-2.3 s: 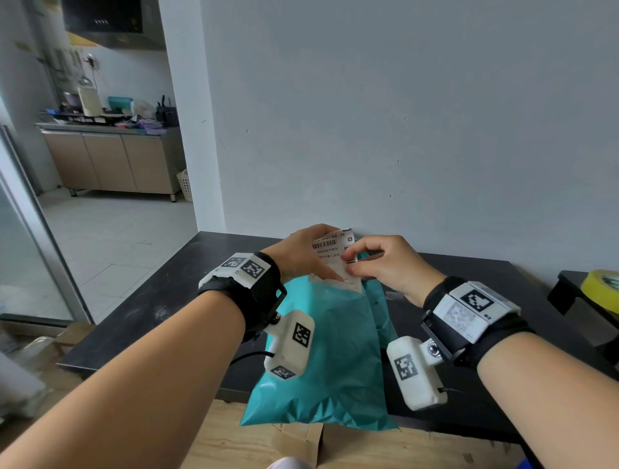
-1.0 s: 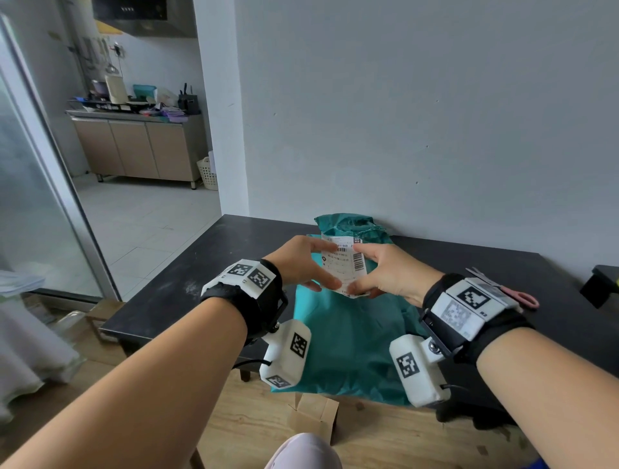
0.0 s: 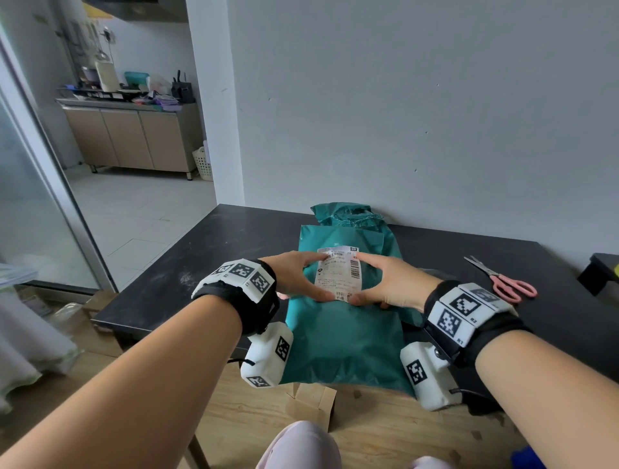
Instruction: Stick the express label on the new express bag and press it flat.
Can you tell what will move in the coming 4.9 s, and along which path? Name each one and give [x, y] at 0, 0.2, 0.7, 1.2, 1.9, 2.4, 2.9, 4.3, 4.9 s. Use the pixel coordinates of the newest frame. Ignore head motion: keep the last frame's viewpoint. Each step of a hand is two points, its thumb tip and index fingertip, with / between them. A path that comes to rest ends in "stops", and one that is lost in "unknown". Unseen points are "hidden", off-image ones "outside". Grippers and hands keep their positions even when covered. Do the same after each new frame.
white express label: [339, 273] [339, 270] [334, 269] [336, 267] [328, 271] [323, 270] [330, 266] [334, 272] [327, 274]
left hand: [332, 297]/[326, 253] [316, 285]/[314, 248] [340, 290]/[336, 249] [344, 291]/[330, 243] [311, 267]/[305, 271] stops
right hand: [348, 302]/[354, 252] [374, 291]/[377, 250] [344, 274]/[342, 258] [342, 288]/[343, 261] [322, 273]/[316, 255] [318, 280]/[309, 264] [315, 292]/[304, 309] [340, 287]/[339, 254] [316, 276]/[326, 276]

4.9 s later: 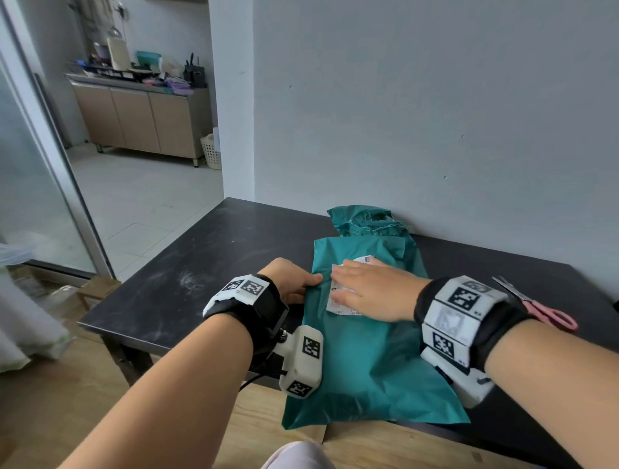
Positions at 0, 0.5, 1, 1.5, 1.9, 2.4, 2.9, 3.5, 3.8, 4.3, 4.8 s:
white express label: [344, 288] [346, 292] [357, 289] [354, 288] [364, 290] [364, 293] [370, 290] [368, 289] [370, 290] [375, 289] [371, 265]
smooth new teal express bag: [366, 334] [365, 340] [379, 339] [370, 339] [368, 333] [372, 334] [374, 341] [371, 341] [369, 341] [377, 337] [364, 315]
left hand: [322, 279]/[314, 283] [324, 280]/[313, 280] [357, 312]/[341, 321] [349, 307]/[331, 324] [340, 282]/[323, 272] [362, 281]/[344, 284] [371, 262]/[342, 260] [371, 258]/[346, 260] [371, 253]/[336, 262] [375, 319]/[340, 307] [347, 288]/[348, 276]
right hand: [333, 290]/[342, 289] [335, 294]/[329, 275] [356, 285]/[353, 259] [354, 288]/[351, 261] [370, 282]/[383, 250] [375, 293]/[379, 259] [378, 296]/[378, 260] [376, 298]/[377, 263] [378, 299]/[378, 264] [411, 287]/[419, 279] [398, 290]/[406, 314]

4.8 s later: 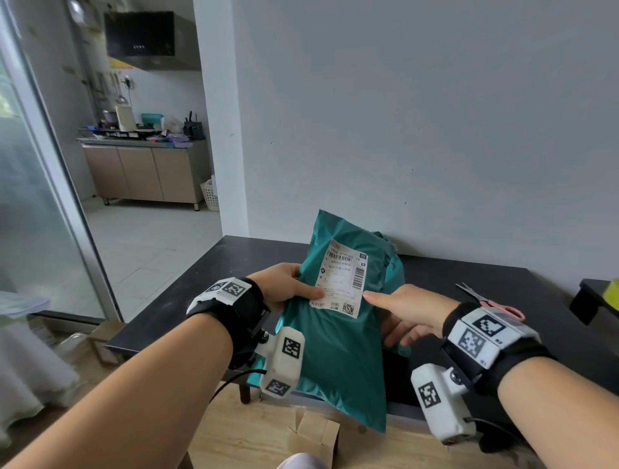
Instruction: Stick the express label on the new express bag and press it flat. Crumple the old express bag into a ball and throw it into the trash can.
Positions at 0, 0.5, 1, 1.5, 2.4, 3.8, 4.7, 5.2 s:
white express label: [340, 278] [316, 253] [296, 226] [270, 232] [270, 250] stops
smooth new teal express bag: [337, 319] [314, 290] [293, 261] [269, 259] [250, 267] stops
torn old teal express bag: [393, 266] [393, 266] [393, 266] [393, 266] [393, 266] [384, 257] [408, 262] [405, 255]
clear plastic strip: [422, 296] [422, 296] [422, 296] [422, 296] [422, 296] [422, 296] [403, 267] [391, 249]
left hand: [321, 298]/[323, 289] [295, 272]/[302, 263] [277, 243]/[281, 238] [256, 260]/[252, 236] [344, 274]/[337, 272] [342, 263]/[337, 261] [384, 260]/[378, 258] [381, 258]/[370, 257]
right hand: [361, 296]/[373, 317] [357, 321]/[355, 296] [321, 243]/[317, 264] [286, 255]/[284, 254] [390, 262]/[386, 261] [435, 314]/[428, 292] [395, 261]/[389, 266] [408, 246]/[398, 242]

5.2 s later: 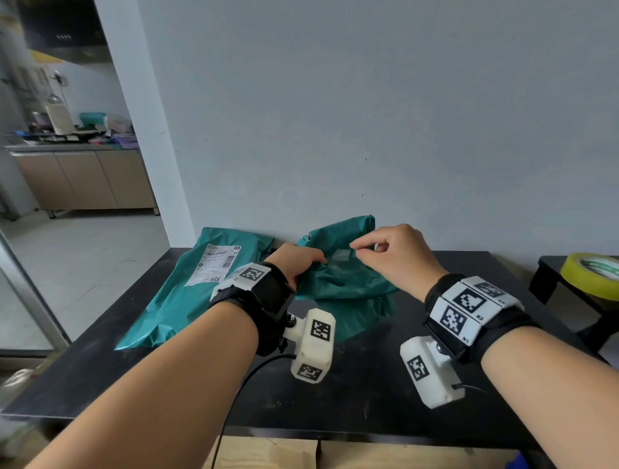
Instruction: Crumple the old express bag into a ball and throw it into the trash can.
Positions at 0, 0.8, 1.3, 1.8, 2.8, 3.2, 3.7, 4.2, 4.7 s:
torn old teal express bag: [343, 276] [348, 275] [368, 281] [381, 277] outside outside outside outside outside
clear plastic strip: [341, 255] [372, 259] [408, 298] hidden hidden hidden hidden hidden hidden
left hand: [333, 265]/[325, 262] [320, 269]/[336, 255] [323, 276]/[350, 274] [370, 258]/[369, 252] [568, 314]/[577, 301] outside outside outside outside
right hand: [361, 248]/[351, 245] [368, 265]/[373, 268] [385, 242]/[373, 267] [401, 263]/[396, 252] outside outside unknown

